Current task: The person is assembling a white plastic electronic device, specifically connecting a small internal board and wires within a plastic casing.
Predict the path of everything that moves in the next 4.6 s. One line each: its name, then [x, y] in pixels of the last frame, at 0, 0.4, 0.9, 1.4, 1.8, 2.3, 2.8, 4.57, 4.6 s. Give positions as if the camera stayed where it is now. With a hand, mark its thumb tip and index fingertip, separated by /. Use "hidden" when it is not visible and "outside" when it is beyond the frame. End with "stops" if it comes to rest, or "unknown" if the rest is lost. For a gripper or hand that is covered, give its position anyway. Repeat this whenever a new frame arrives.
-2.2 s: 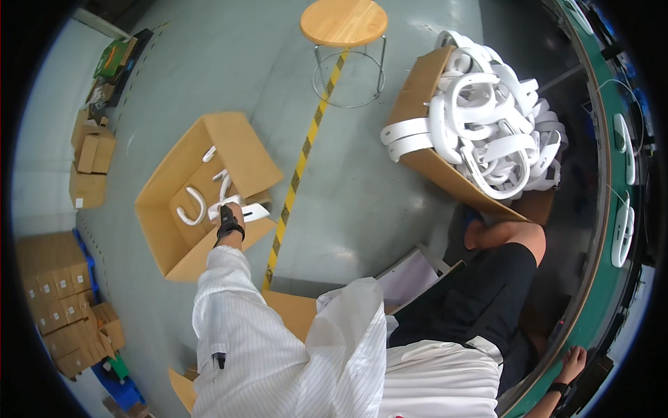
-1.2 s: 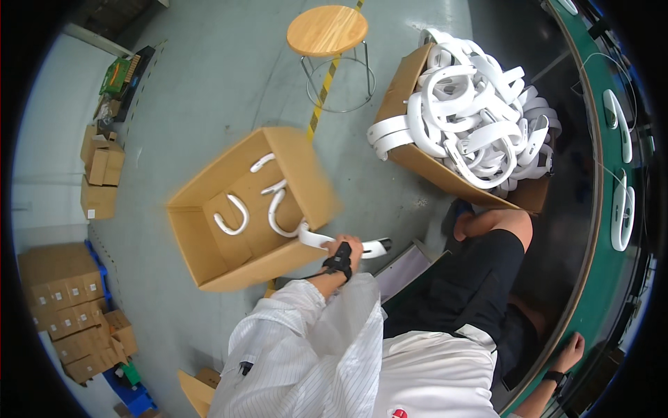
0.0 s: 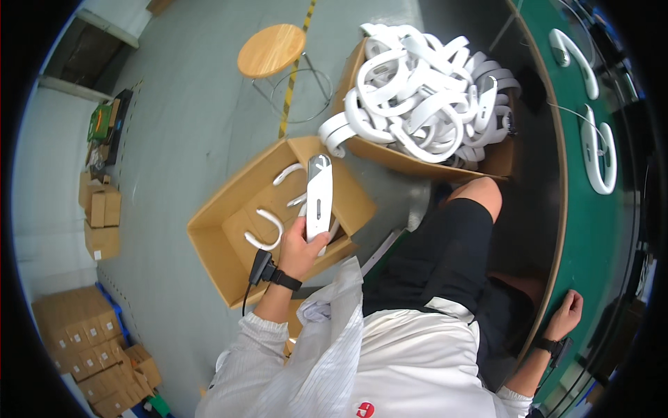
white neck fan: [318, 209] [459, 203] [497, 215] [283, 269] [271, 275] hidden hidden hidden hidden
white neck fan with blue battery: hidden hidden hidden hidden hidden hidden [448, 118] [537, 295] [536, 295]
left hand: [324, 236]/[317, 224] [451, 248]/[449, 224] [484, 250]/[481, 229] [297, 279]/[289, 270] [281, 294]/[270, 290] [378, 174]/[376, 169] [465, 141]/[459, 138] [522, 315]/[511, 311] [522, 315]/[511, 310]
right hand: [573, 292]/[570, 293] [566, 290]/[563, 290] [562, 291]/[559, 289] [569, 296]/[567, 294] [572, 293]/[569, 293] [566, 293]/[562, 295] [565, 293]/[562, 295] [565, 284]/[561, 268] [564, 284]/[561, 268]

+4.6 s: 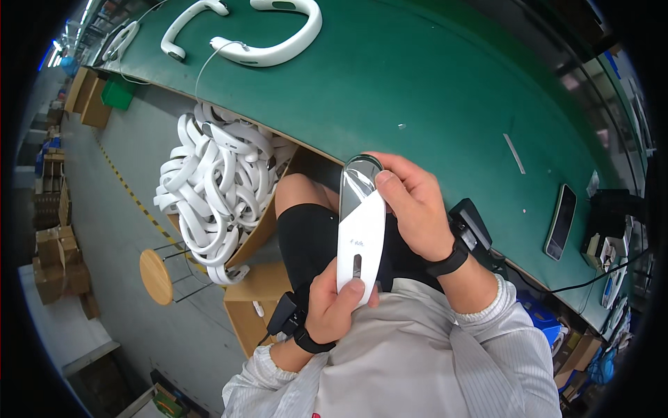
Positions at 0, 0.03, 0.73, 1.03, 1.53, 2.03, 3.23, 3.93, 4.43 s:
white neck fan with blue battery: [360, 235] [360, 235] [358, 233] [357, 236] [344, 235] [261, 270] [257, 255] [252, 222] [299, 240]
curved white plastic cover: [360, 246] [360, 245] [357, 244] [356, 246] [338, 243] [213, 234] [207, 223] [248, 220] [301, 237]
left hand: [357, 281]/[371, 264] [358, 280]/[371, 264] [354, 276]/[369, 262] [352, 277]/[366, 264] [317, 275]/[344, 268] [203, 265]/[233, 268] [185, 242]/[222, 234] [212, 251]/[275, 236] [259, 252]/[301, 257]
right hand: [379, 173]/[363, 162] [379, 173]/[363, 163] [377, 173]/[364, 165] [378, 176]/[364, 166] [380, 179]/[366, 162] [452, 189]/[433, 178] [464, 185]/[453, 178] [462, 182]/[452, 174] [456, 184]/[447, 176]

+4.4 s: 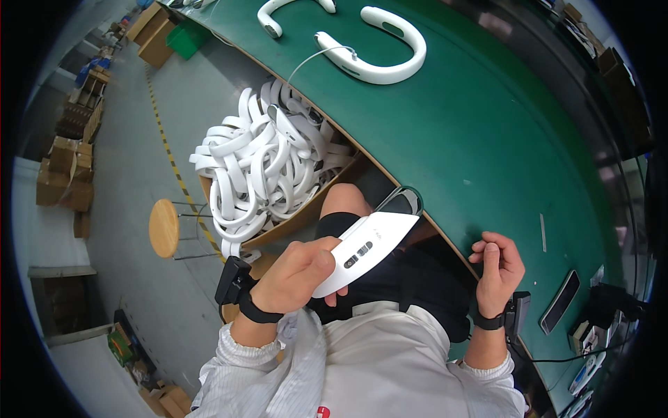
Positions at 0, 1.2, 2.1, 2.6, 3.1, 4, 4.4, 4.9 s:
white neck fan with blue battery: [360, 251] [389, 266] [363, 213] [328, 215] [332, 224] [345, 230] [345, 225] [341, 219]
curved white plastic cover: [363, 249] [391, 270] [394, 220] [338, 232] [335, 257] [333, 284] stops
left hand: [328, 251]/[350, 265] [372, 275]/[366, 281] [285, 214]/[300, 224] [298, 170]/[316, 187] [324, 196]/[330, 200] [348, 240]/[344, 235] [350, 237]/[346, 231] [339, 230]/[336, 228]
right hand: [491, 243]/[486, 235] [483, 241]/[480, 233] [404, 258]/[425, 242] [368, 258]/[378, 238] [363, 285]/[374, 261] [352, 317]/[357, 301] [352, 312]/[360, 296] [352, 299]/[355, 282]

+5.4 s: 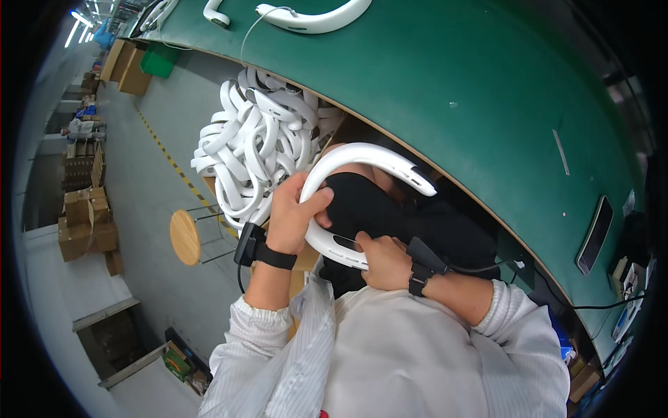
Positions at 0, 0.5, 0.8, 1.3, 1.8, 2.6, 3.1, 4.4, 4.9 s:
white neck fan with blue battery: [326, 183] [331, 179] [336, 178] [350, 183] [379, 202] [388, 210] [386, 212] [390, 224] [392, 223]
curved white plastic cover: [328, 249] [337, 244] [339, 247] [344, 239] [349, 239] [339, 248] [343, 248] [350, 236] [351, 233]
left hand: [328, 190]/[323, 189] [328, 182]/[328, 183] [341, 189]/[337, 185] [356, 192]/[356, 187] [351, 239]/[364, 219] [355, 243]/[347, 228] [368, 247]/[366, 225] [369, 217]/[379, 207] [370, 214]/[381, 201]
right hand: [368, 266]/[364, 246] [374, 260]/[372, 242] [381, 268]/[376, 254] [380, 274]/[380, 259] [383, 274]/[384, 246] [386, 284]/[381, 265] [387, 289]/[381, 271] [392, 290]/[376, 271] [393, 288]/[375, 267]

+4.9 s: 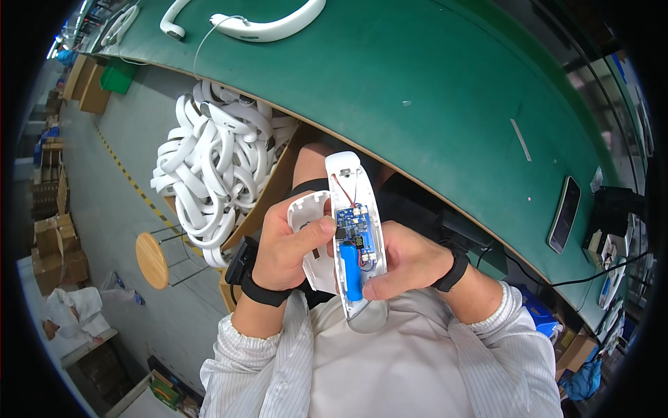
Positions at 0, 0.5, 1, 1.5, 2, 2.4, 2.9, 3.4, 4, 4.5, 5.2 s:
white neck fan with blue battery: [354, 227] [354, 223] [380, 228] [394, 219] [352, 200] [331, 193] [336, 198] [343, 209] [348, 212] [344, 209] [239, 227]
curved white plastic cover: [313, 241] [314, 237] [323, 82] [405, 51] stops
left hand: [330, 221]/[340, 206] [331, 215]/[340, 202] [269, 41]/[281, 35] [314, 79]/[305, 67] [284, 207]/[339, 200] [295, 213]/[378, 211] [297, 215]/[374, 215] [312, 188]/[362, 191] [313, 182]/[380, 199] [315, 188]/[373, 201] [190, 254]/[283, 237]
right hand: [363, 292]/[342, 273] [363, 288]/[345, 270] [399, 285]/[375, 239] [409, 289]/[404, 243] [374, 279]/[373, 235] [363, 270]/[357, 206] [388, 240]/[384, 224] [382, 231]/[375, 218] [387, 228]/[382, 218] [389, 221]/[387, 216] [275, 46]/[284, 38]

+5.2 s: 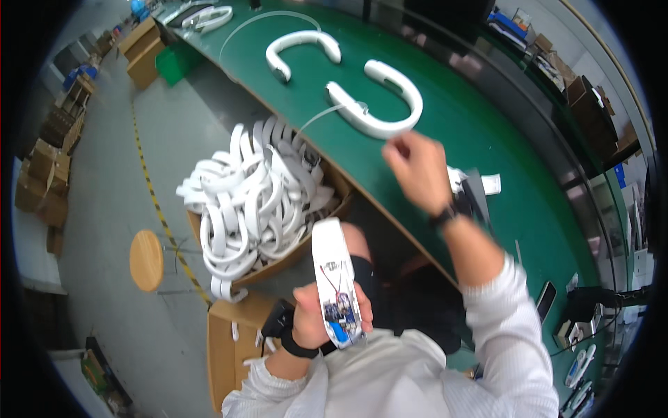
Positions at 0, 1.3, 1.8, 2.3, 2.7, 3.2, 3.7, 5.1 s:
white neck fan with blue battery: [336, 280] [277, 280] [290, 268] [301, 250] [294, 234] [293, 232] [293, 234] [330, 248]
white charging cable: [322, 114] [327, 149] [328, 183] [346, 176] [332, 184] [316, 195] [308, 196] [285, 209]
left hand: [284, 289]/[362, 296] [237, 250]/[281, 274] [256, 246]/[290, 277] [288, 232]/[322, 222] [319, 220]/[328, 225] [325, 220]/[331, 224] [323, 224]/[330, 227] [309, 217]/[354, 225]
right hand: [391, 151]/[396, 145] [355, 166]/[360, 193] [341, 232]/[340, 254] [355, 223]/[351, 225] [344, 232]/[346, 230] [341, 240]/[344, 236] [338, 247]/[336, 236] [337, 236]/[338, 210]

